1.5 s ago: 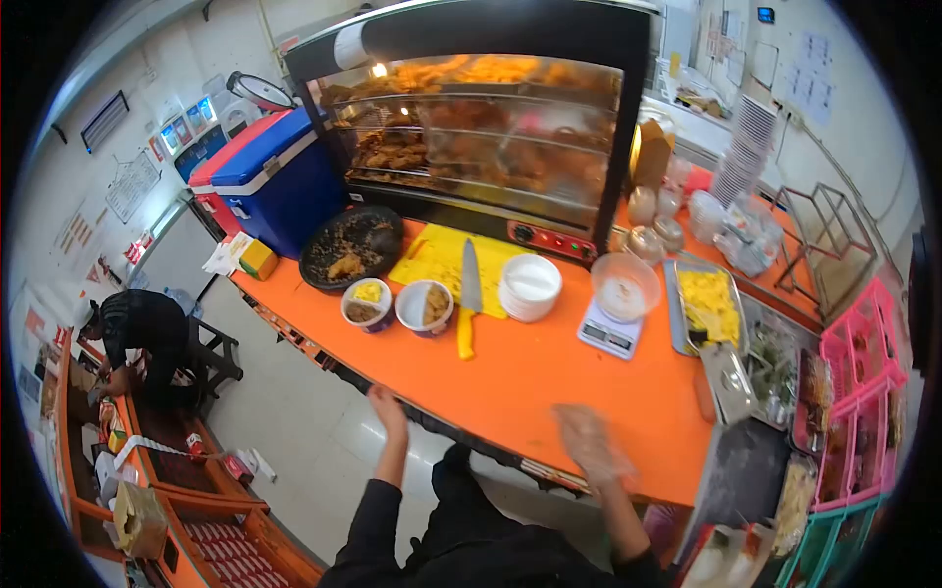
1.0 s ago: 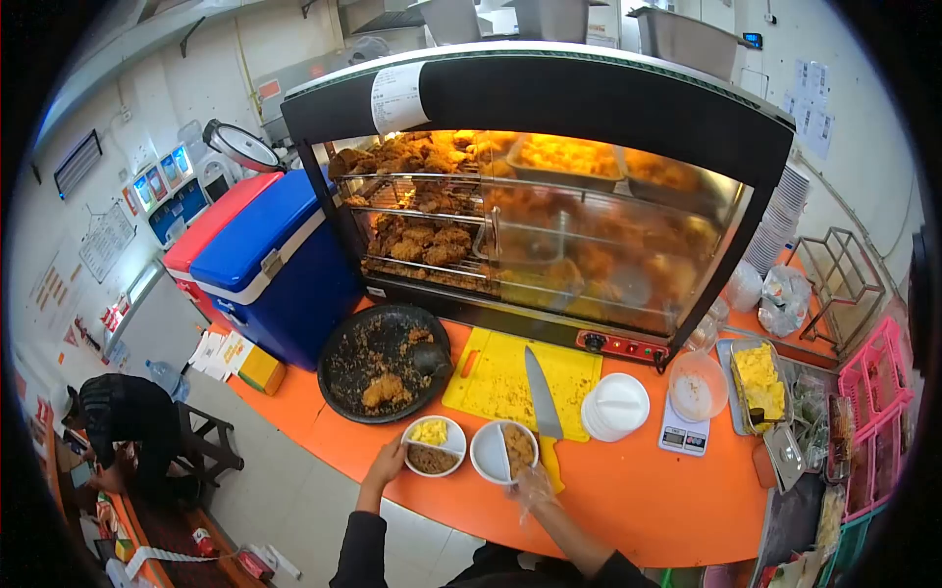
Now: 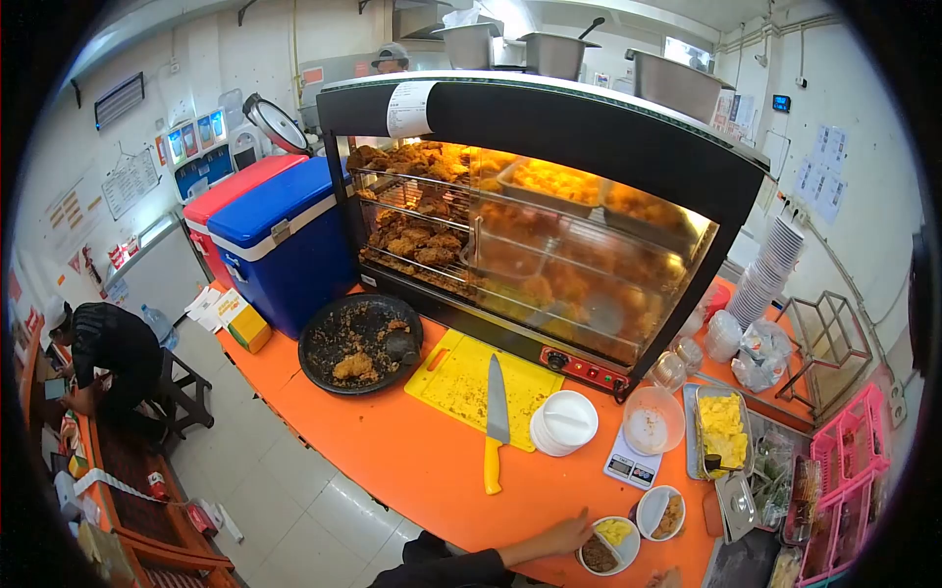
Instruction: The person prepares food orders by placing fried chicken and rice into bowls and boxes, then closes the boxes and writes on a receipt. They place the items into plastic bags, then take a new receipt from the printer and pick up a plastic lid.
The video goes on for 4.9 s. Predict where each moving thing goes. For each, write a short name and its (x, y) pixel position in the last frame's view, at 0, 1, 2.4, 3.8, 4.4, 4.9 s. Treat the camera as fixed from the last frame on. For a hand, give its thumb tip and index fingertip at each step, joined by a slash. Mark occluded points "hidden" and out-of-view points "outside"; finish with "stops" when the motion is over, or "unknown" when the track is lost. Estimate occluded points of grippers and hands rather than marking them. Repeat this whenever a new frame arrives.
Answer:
white paper receipt: (409, 109) (590, 255) (535, 531) (561, 566) stops
small clear packet of green sauce: hidden hidden hidden (766, 466) (651, 510) (657, 503)
left hand: (589, 525)/(589, 511) (533, 208)/(586, 201) (534, 541)/(544, 522) (618, 507)/(608, 496) (672, 510)/(667, 498) (691, 535)/(692, 502)
right hand: (666, 550)/(666, 549) outside (610, 557)/(606, 555) (794, 467)/(788, 468) (665, 512)/(667, 506) (741, 450)/(747, 439)

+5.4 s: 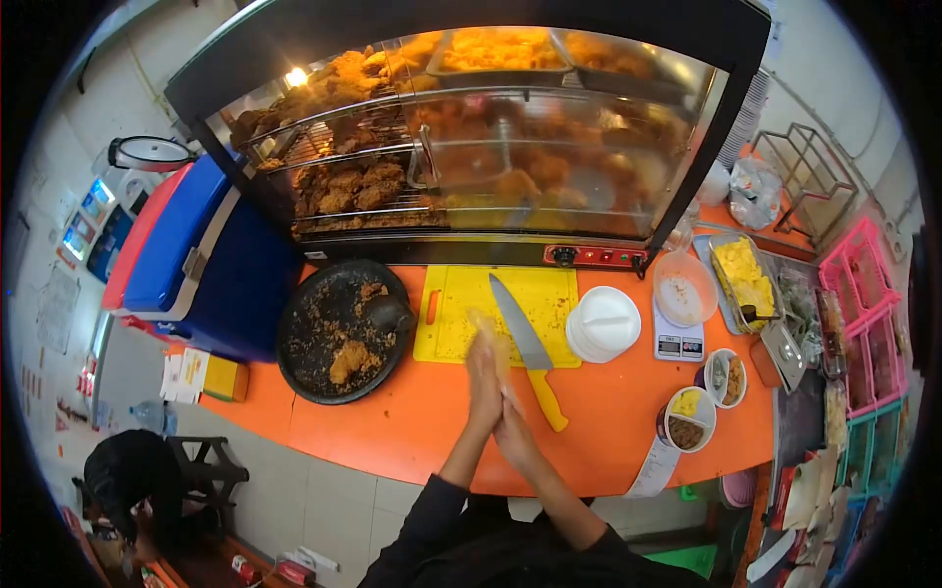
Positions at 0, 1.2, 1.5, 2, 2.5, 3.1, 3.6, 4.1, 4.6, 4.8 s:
sliding glass door of the food warmer: (552, 140) (528, 145) (453, 151) (527, 172) hidden hidden hidden hidden hidden hidden
long white order receipt: (772, 556) (772, 556) (772, 556) (772, 556) (772, 556) (772, 559) (763, 578) outside outside outside
left hand: (500, 350)/(471, 327) (387, 149)/(345, 117) (311, 149)/(272, 131) (475, 287)/(456, 260) (643, 457)/(654, 435) (782, 555)/(793, 548) (769, 575)/(782, 568) outside/(781, 586) (777, 577)/(784, 569) (778, 585)/(789, 569)
right hand: (502, 403)/(495, 379) (555, 475)/(571, 449) (603, 523)/(624, 507) outside outside outside outside outside outside outside

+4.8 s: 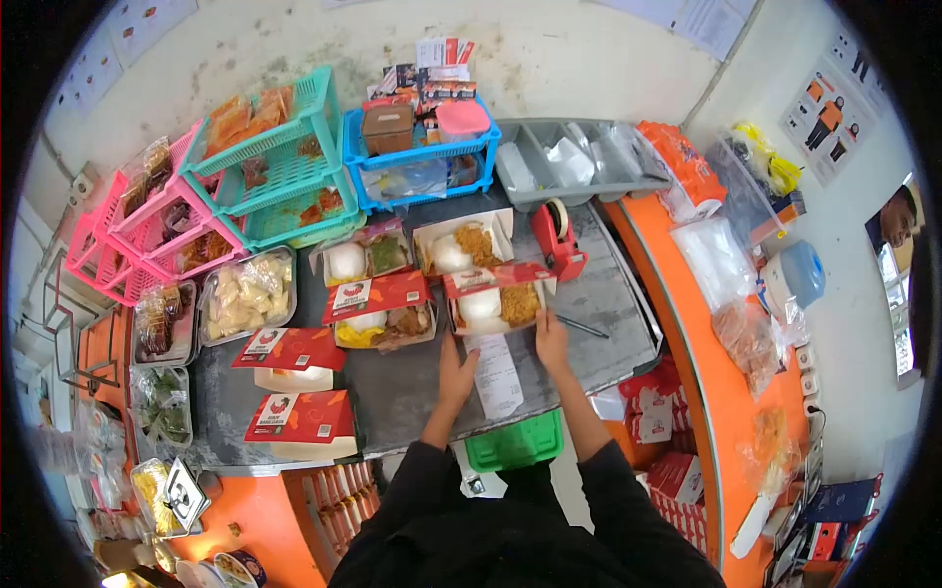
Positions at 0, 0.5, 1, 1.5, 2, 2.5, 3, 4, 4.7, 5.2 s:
red meal box with rice and fried chicken: (497, 301) (523, 318) (527, 320) (524, 324) (523, 323) (519, 318) (515, 320) (514, 310) stops
red meal box with rice and fried chicken: (464, 244) (464, 244) (464, 244) (464, 244) (464, 244) (464, 244) (464, 244) (493, 244) (526, 317) (535, 315)
left hand: (475, 348)/(449, 325) (459, 327)/(457, 301) (468, 336)/(472, 317) (490, 360)/(476, 338) (487, 361)/(483, 337) (528, 353)/(524, 348) (527, 351)/(523, 339) (457, 268)/(449, 275) (468, 348)/(470, 362) (481, 339)/(472, 315)
right hand: (538, 310)/(543, 305) (562, 294)/(550, 276) (565, 305)/(556, 290) (559, 329)/(556, 299) (564, 336)/(548, 322) (573, 248)/(570, 253) (553, 336)/(564, 316) (537, 257)/(539, 259) (576, 327)/(579, 327) (575, 307)/(569, 284)

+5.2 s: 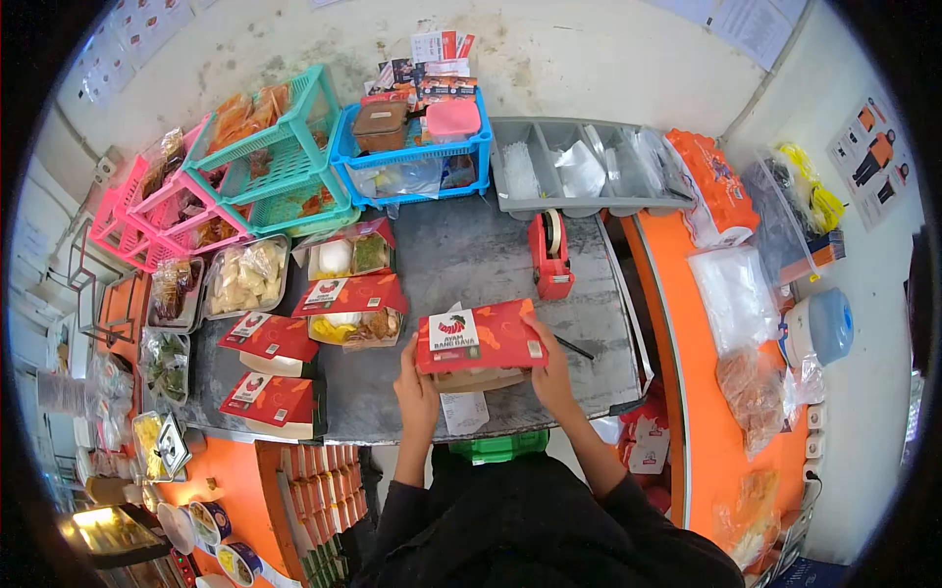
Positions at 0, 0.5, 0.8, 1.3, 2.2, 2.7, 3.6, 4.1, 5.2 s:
red meal box with rice and fried chicken: (480, 344) (486, 348) (486, 349) (482, 344) (483, 335) (475, 337) (492, 288) stops
red meal box with rice, egg and brown chicken: (353, 310) (353, 310) (353, 310) (353, 310) (353, 310) (353, 310) (353, 310) (381, 367) (387, 381)
left hand: (422, 359)/(416, 334) (424, 353)/(419, 324) (455, 401)/(433, 351) (445, 386)/(440, 354) (498, 376)/(489, 368) (489, 373)/(485, 338) (376, 376)/(352, 366) (337, 386)/(326, 373) (343, 387)/(333, 359)
right hand: (534, 339)/(529, 314) (549, 329)/(539, 306) (533, 366)/(536, 329) (534, 372)/(513, 353) (572, 304)/(573, 303) (515, 380)/(552, 353) (411, 373)/(420, 348) (428, 383)/(439, 368) (437, 386)/(428, 358)

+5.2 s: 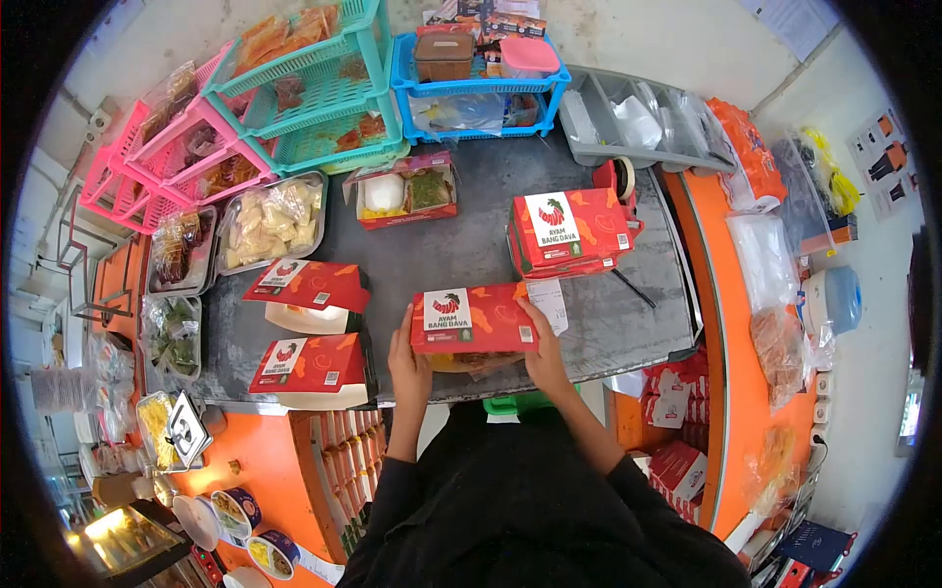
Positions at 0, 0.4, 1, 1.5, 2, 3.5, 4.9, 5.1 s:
red meal box with rice, egg and brown chicken: (473, 328) (473, 330) (473, 333) (474, 335) (472, 325) (477, 322) (452, 313) (452, 313)
left hand: (416, 338)/(407, 305) (446, 374)/(420, 323) (458, 358)/(416, 322) (445, 378)/(436, 341) (473, 370)/(475, 345) (492, 364)/(484, 346) (452, 328)/(442, 301) (364, 210)/(348, 207)
right hand: (527, 330)/(522, 300) (518, 355)/(524, 310) (510, 363)/(526, 313) (511, 366)/(501, 342) (504, 370)/(498, 350) (632, 211)/(629, 219) (487, 296)/(486, 273) (454, 189)/(461, 193)

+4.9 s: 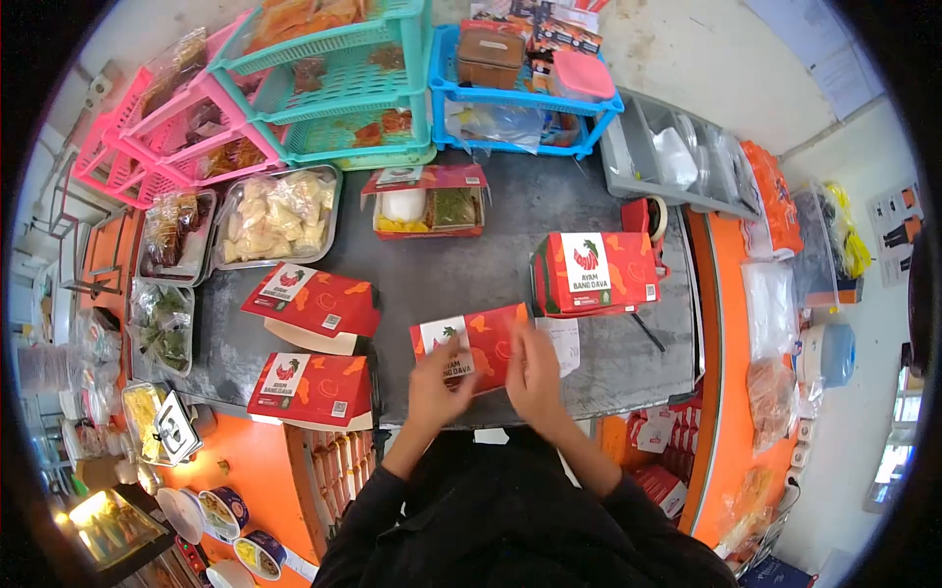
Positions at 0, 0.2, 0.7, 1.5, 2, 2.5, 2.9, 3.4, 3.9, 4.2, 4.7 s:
red meal box with rice, egg and brown chicken: (471, 350) (471, 350) (471, 350) hidden hidden hidden hidden hidden (471, 405) (414, 309) (414, 336)
red meal box with rice, egg and green sauce: (428, 203) (427, 202) (460, 328) (488, 385) (485, 380) (496, 371) (492, 366) (483, 370) (457, 375) (422, 295) (411, 304)
left hand: (471, 368)/(463, 338) (383, 222)/(364, 215) (403, 371)/(401, 374) (415, 391)/(404, 359) (435, 415)/(427, 383) (485, 416)/(479, 412) (482, 410)/(478, 409) (486, 414)/(488, 405) (442, 402)/(400, 378) (411, 316)/(384, 303) (395, 491)/(387, 478)
right hand: (515, 345)/(518, 322) (485, 212)/(490, 215) (552, 334)/(554, 342) (551, 358)/(544, 338) (527, 417)/(518, 373) (695, 284)/(688, 279) (653, 282)/(649, 280) (517, 414)/(542, 376) (506, 376)/(480, 375) (481, 272)/(459, 276) (364, 430)/(384, 391)

